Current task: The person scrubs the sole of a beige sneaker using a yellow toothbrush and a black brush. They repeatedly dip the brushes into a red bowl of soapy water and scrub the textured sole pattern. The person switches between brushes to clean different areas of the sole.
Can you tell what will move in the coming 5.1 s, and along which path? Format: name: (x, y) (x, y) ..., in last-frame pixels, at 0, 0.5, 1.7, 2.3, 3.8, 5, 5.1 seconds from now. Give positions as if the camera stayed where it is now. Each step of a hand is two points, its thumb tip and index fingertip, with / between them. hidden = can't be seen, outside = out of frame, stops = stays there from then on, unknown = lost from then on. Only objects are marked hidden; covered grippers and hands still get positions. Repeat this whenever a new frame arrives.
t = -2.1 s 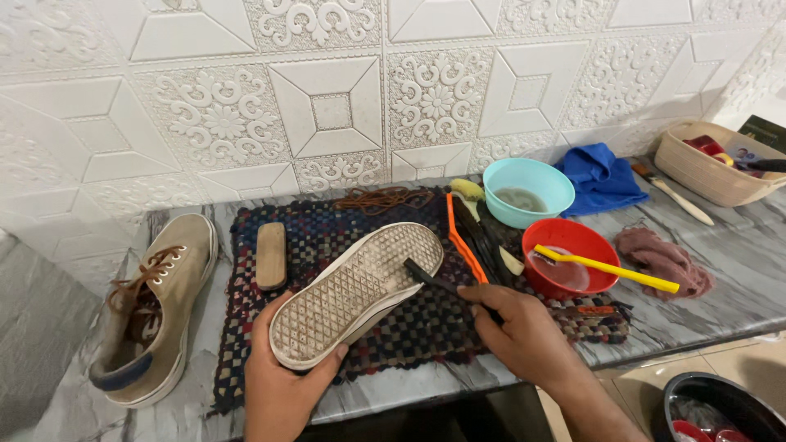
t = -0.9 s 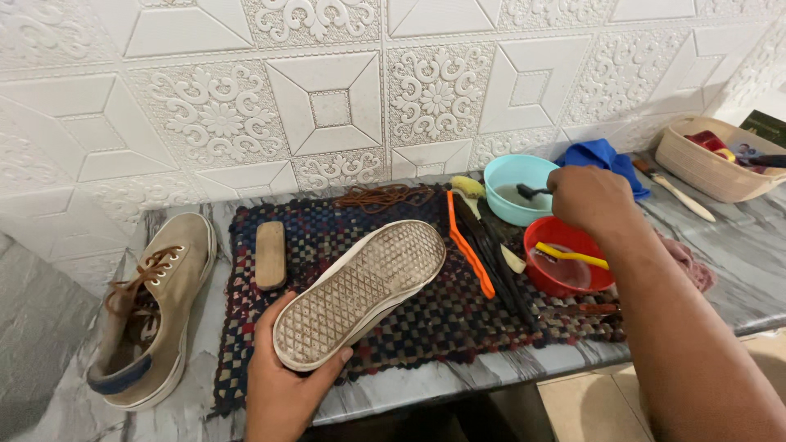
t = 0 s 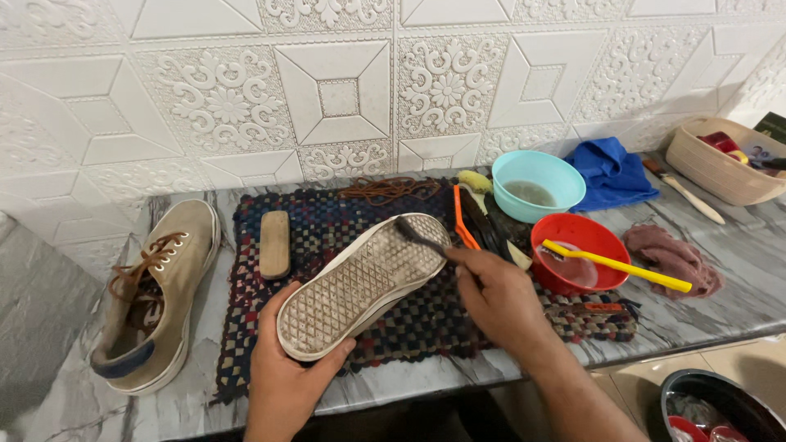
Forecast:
small black scrubbing brush: (441, 249) (447, 252) (466, 263) (453, 248) (480, 275) (451, 243) (452, 242)
right hand: (462, 271)/(447, 250) (469, 275)/(453, 255) (486, 287)/(473, 266) (470, 272)/(458, 249) (501, 304)/(487, 279) (466, 267)/(454, 244) (472, 262)/(454, 240)

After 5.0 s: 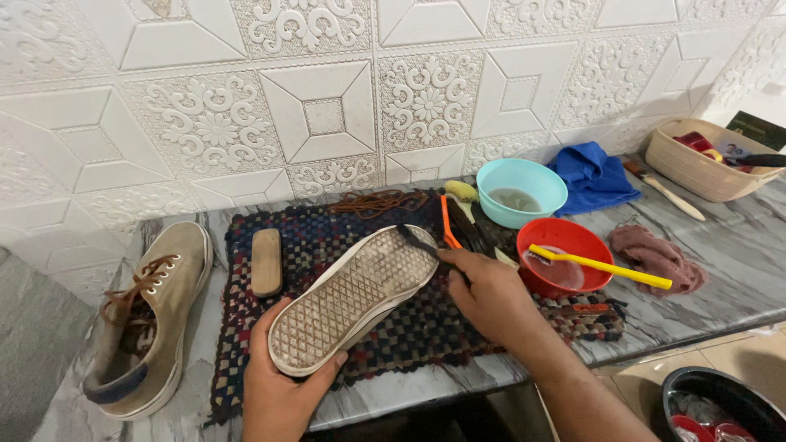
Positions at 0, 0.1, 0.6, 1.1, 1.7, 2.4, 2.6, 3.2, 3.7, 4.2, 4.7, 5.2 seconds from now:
small black scrubbing brush: (437, 253) (438, 252) (533, 203) (531, 191) (420, 272) (443, 263) (429, 292) (454, 296) (448, 304) (448, 262) (544, 184) (538, 200)
left hand: (341, 353)/(291, 300) (341, 352)/(288, 300) (348, 361)/(303, 299) (349, 361)/(306, 300) (348, 359)/(304, 299) (348, 361)/(304, 300) (348, 358)/(306, 300) (348, 361)/(304, 299) (348, 359)/(304, 298) (348, 360)/(303, 298) (351, 357)/(279, 286) (352, 355)/(298, 301)
right hand: (453, 275)/(440, 253) (457, 271)/(439, 250) (540, 204)/(532, 207) (550, 195)/(534, 196) (440, 290)/(429, 272) (461, 285)/(453, 268) (453, 313)/(442, 298) (476, 314)/(466, 299) (470, 326)/(459, 307) (465, 287)/(456, 269) (562, 196)/(556, 193) (558, 200)/(550, 210)

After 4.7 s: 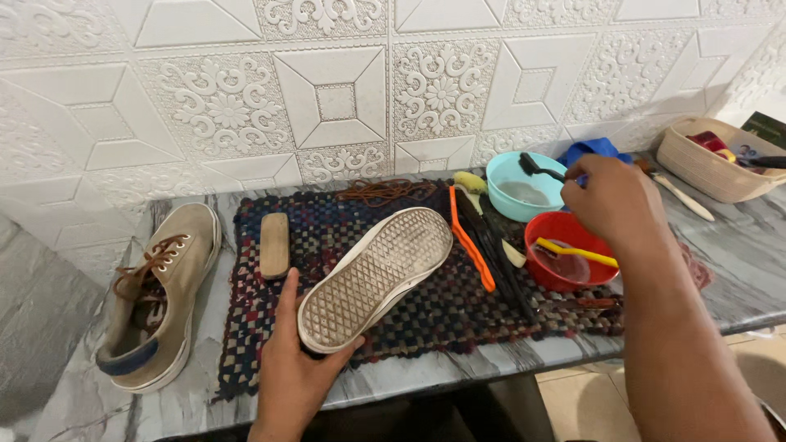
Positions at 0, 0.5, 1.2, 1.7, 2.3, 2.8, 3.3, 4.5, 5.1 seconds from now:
beige sneaker with dirty white waffle sole: (375, 279) (373, 274) (373, 276) (373, 276) (373, 277) (372, 276) (369, 263) (370, 274) (367, 273)
small black scrubbing brush: (558, 176) (550, 193) (447, 255) (404, 296) (423, 306) (463, 260) (446, 263) (412, 273) (454, 241)
left hand: (358, 340)/(289, 267) (359, 337)/(308, 282) (360, 339)/(314, 282) (361, 341)/(315, 284) (361, 343)/(314, 283) (361, 341)/(316, 282) (350, 318)/(304, 261) (351, 332)/(305, 273) (347, 329)/(302, 273)
right hand: (576, 188)/(568, 186) (570, 193)/(561, 204) (465, 280)/(459, 264) (430, 318)/(418, 299) (449, 329)/(436, 315) (482, 283)/(475, 273) (465, 288)/(457, 269) (432, 299)/(424, 279) (472, 265)/(460, 247)

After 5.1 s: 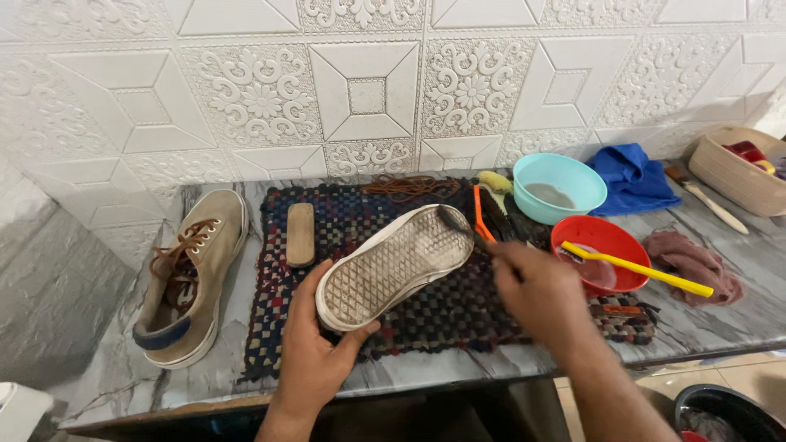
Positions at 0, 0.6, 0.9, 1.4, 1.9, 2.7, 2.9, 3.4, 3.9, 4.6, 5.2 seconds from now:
small black scrubbing brush: (480, 238) (576, 193) (554, 186) (412, 274) (408, 287) (386, 306) (409, 279) (409, 294) (389, 313) (429, 306) (455, 285)
right hand: (497, 263)/(486, 244) (595, 192)/(585, 201) (572, 203)/(562, 191) (437, 299)/(428, 280) (433, 314)/(422, 294) (413, 331)/(402, 314) (433, 307)/(425, 283) (435, 321)/(424, 301) (417, 339)/(402, 317) (450, 337)/(442, 310) (477, 309)/(468, 292)

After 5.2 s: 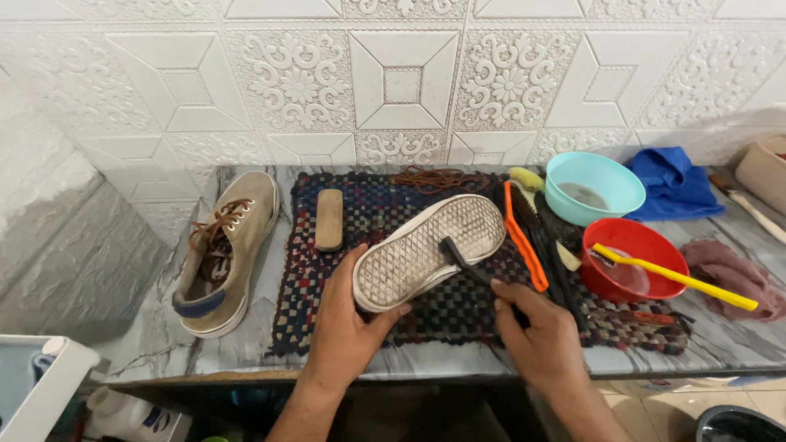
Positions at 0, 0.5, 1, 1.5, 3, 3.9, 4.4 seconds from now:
small black scrubbing brush: (481, 279) (598, 203) (603, 196) (468, 262) (418, 304) (411, 296) (460, 276)
right hand: (502, 304)/(494, 287) (615, 223)/(607, 211) (621, 197)/(608, 201) (494, 289)/(481, 267) (453, 335)/(429, 309) (444, 321)/(423, 301) (483, 305)/(473, 287)

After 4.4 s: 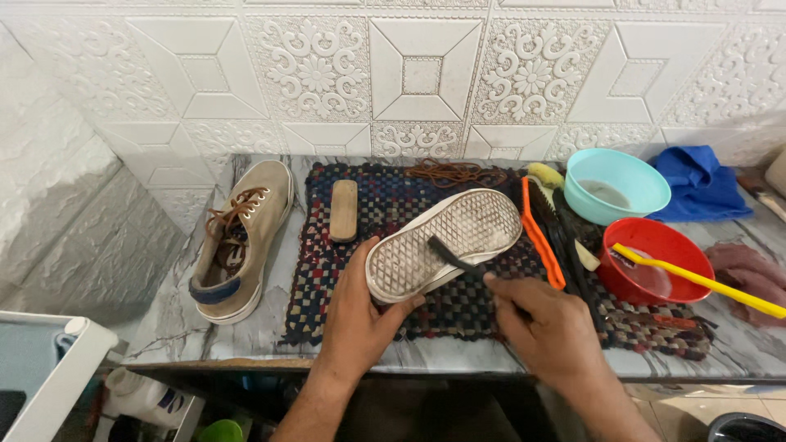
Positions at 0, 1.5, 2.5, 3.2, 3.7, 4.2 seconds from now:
small black scrubbing brush: (478, 271) (452, 255) (447, 280) (495, 260) (498, 238) (502, 274)
right hand: (502, 301)/(491, 283) (476, 280)/(464, 263) (480, 307)/(461, 288) (518, 290)/(507, 268) (514, 261)/(508, 242) (525, 301)/(513, 283)

